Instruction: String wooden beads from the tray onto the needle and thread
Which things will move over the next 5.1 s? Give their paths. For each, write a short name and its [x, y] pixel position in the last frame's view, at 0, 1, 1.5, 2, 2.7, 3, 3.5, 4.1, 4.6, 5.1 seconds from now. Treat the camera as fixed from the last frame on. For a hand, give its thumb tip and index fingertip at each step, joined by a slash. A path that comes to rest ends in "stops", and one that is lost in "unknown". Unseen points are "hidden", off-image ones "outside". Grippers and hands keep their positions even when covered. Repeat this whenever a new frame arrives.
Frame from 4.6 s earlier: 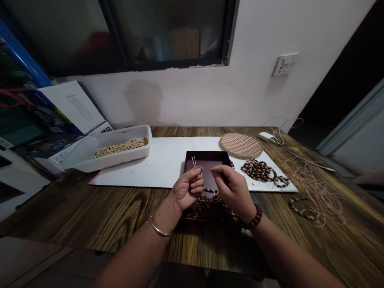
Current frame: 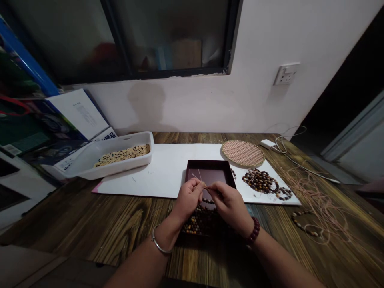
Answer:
left hand: [206, 181]/[203, 190] [205, 182]/[202, 187] [207, 186]/[209, 186] [209, 184]/[205, 187] [208, 184]/[207, 188] [207, 187]/[208, 186] [209, 192]/[209, 189] [211, 190]/[214, 184] [186, 169]/[186, 170] [188, 172]/[188, 172]
right hand: [211, 190]/[207, 194] [216, 185]/[212, 188] [213, 182]/[213, 183] [212, 186]/[210, 181] [211, 184]/[214, 190] [216, 180]/[217, 188] [220, 178]/[220, 184] [212, 186]/[212, 188] [224, 175]/[222, 176] [212, 195]/[210, 199]

